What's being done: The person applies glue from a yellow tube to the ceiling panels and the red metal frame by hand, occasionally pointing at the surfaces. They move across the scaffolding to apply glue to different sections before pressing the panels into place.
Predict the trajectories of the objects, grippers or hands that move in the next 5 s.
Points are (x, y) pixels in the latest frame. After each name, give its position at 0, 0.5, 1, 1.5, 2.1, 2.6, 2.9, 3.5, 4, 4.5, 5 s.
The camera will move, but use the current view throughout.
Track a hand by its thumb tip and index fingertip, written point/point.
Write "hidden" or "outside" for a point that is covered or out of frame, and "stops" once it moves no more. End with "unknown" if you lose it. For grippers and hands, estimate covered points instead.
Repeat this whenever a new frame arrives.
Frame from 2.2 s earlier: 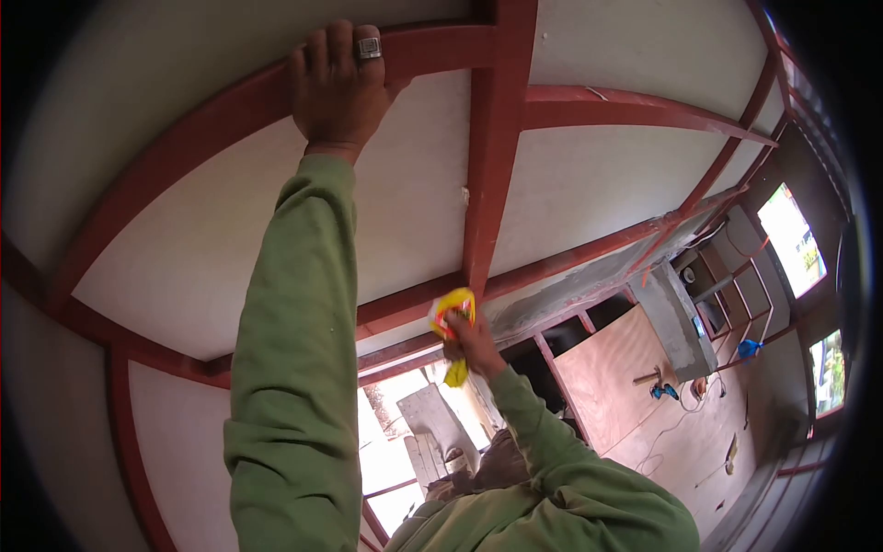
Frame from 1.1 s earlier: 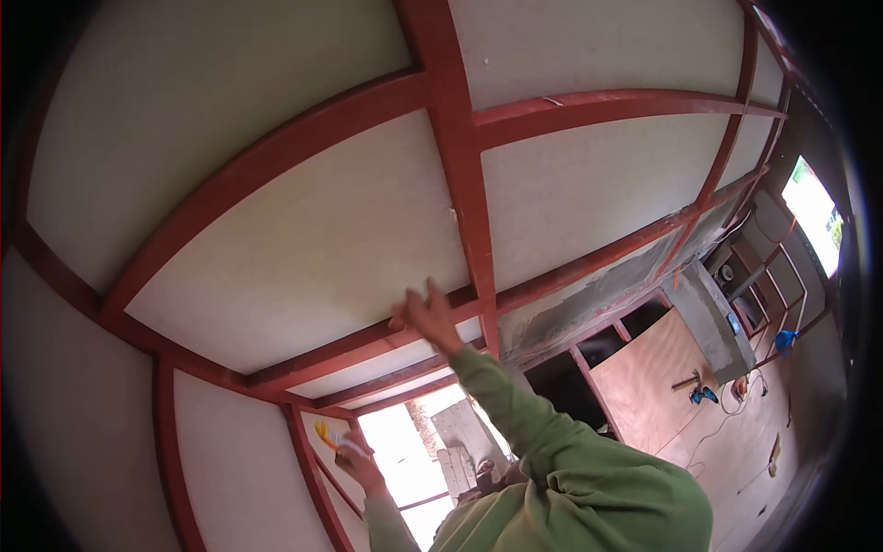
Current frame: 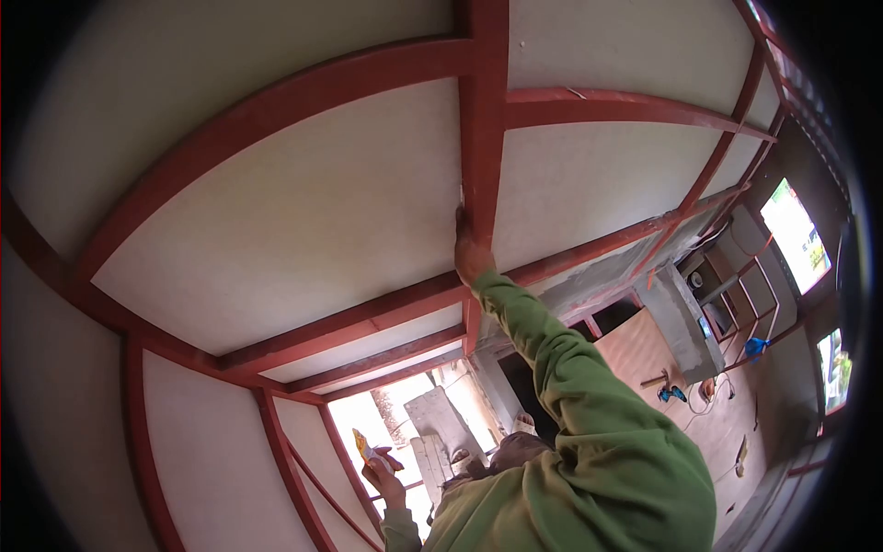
yellow and red glue pouch: (368, 451) (356, 467) (359, 451) (374, 442) (393, 430) (388, 436) (448, 379) (589, 365) (606, 420) (604, 442) (709, 503)
left hand: (368, 460)/(387, 452) (356, 474)/(374, 468) (369, 450)/(375, 444) (395, 369)/(403, 369) (375, 404)/(384, 399) (383, 415)/(392, 408) (469, 371)/(477, 369) (586, 378)/(564, 385) (587, 429)/(571, 439) (582, 454)/(562, 457) (706, 501)/(693, 504)
right hand: (462, 240)/(465, 209) (466, 276)/(459, 229) (466, 283)/(459, 271) (407, 216)/(437, 161) (464, 194)/(500, 170) (573, 125)/(587, 87) (546, 203)/(543, 190) (611, 384)/(588, 370) (616, 426)/(601, 418) (636, 443)/(608, 440) (717, 508)/(709, 498)

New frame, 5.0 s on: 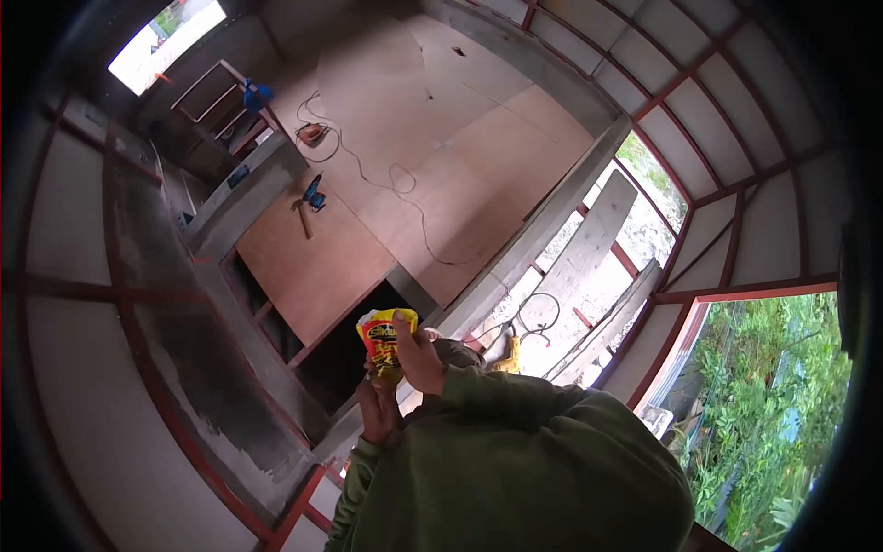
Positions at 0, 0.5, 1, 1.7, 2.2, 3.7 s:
yellow and red glue pouch: (386, 341) (532, 216) (498, 153) (508, 56) (511, 32) (608, 78)
left hand: (376, 379)/(389, 372) (500, 226)/(495, 245) (481, 148)/(490, 150) (431, 73)/(426, 75) (462, 48)/(458, 46) (563, 66)/(562, 66)
right hand: (399, 315)/(379, 337) (557, 211)/(528, 205) (510, 166)/(502, 157) (518, 59)/(501, 56) (520, 36)/(505, 32) (610, 81)/(606, 77)

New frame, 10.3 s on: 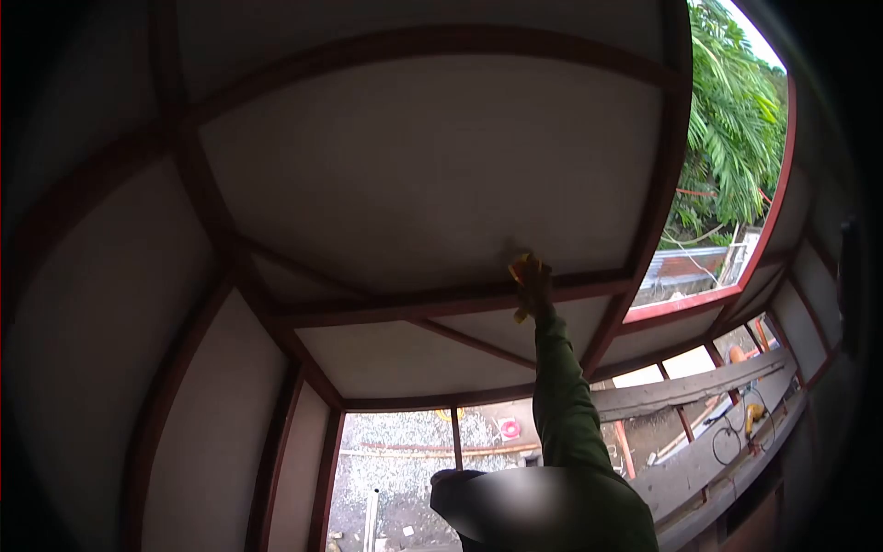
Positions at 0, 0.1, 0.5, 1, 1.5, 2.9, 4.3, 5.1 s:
yellow and red glue pouch: hidden hidden (359, 370) outside hidden hidden hidden hidden

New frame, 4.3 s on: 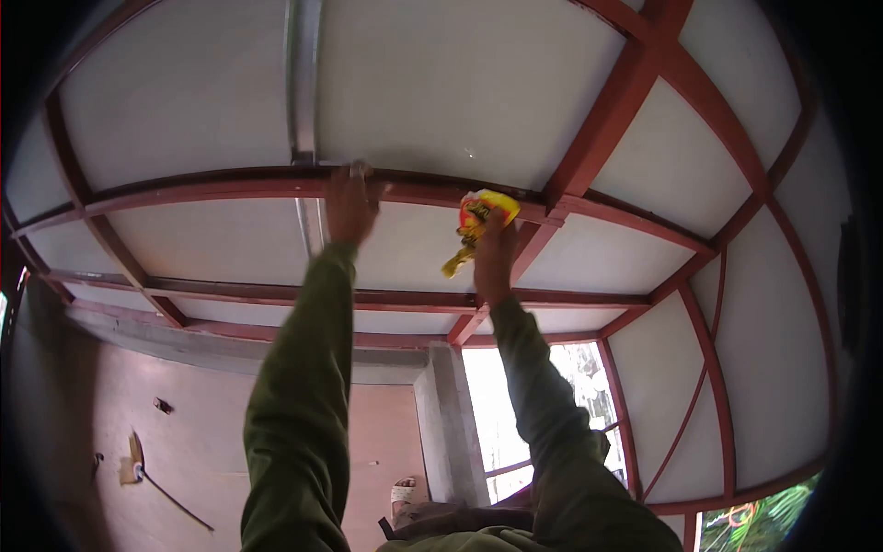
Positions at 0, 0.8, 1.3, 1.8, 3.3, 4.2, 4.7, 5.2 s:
yellow and red glue pouch: (483, 219) (267, 511) (201, 399) (221, 303) (205, 310) (204, 326) (187, 331) (169, 336)
left hand: (395, 197)/(368, 181) (275, 517)/(292, 528) (211, 406)/(219, 422) (220, 310)/(223, 322) (203, 319)/(200, 331) (217, 344)/(217, 335) unknown
right hand: (494, 211)/(478, 208) (458, 180)/(488, 166) (447, 173)/(478, 160) (446, 167)/(486, 159) (437, 157)/(478, 155) (442, 170)/(471, 163) unknown

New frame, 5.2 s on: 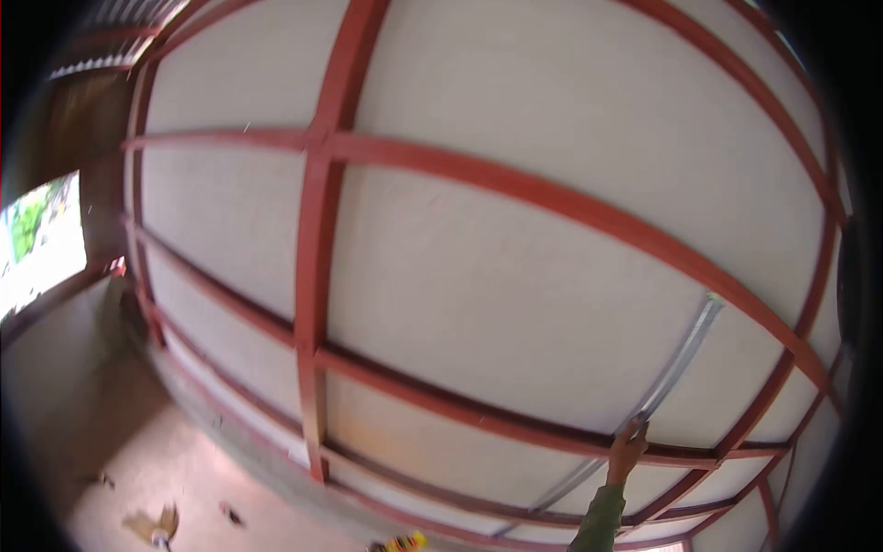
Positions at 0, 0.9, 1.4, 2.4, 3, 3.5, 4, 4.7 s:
yellow and red glue pouch: (403, 544) (233, 519) (238, 449) (225, 80) outside outside outside outside
left hand: outside (230, 530)/(238, 525) (241, 488)/(228, 468) (203, 259)/(199, 253) (200, 252)/(192, 257) stops
right hand: (633, 420)/(646, 422) (456, 396)/(464, 376) (235, 454)/(235, 458) (222, 76)/(235, 79) (263, 1)/outside outside outside outside

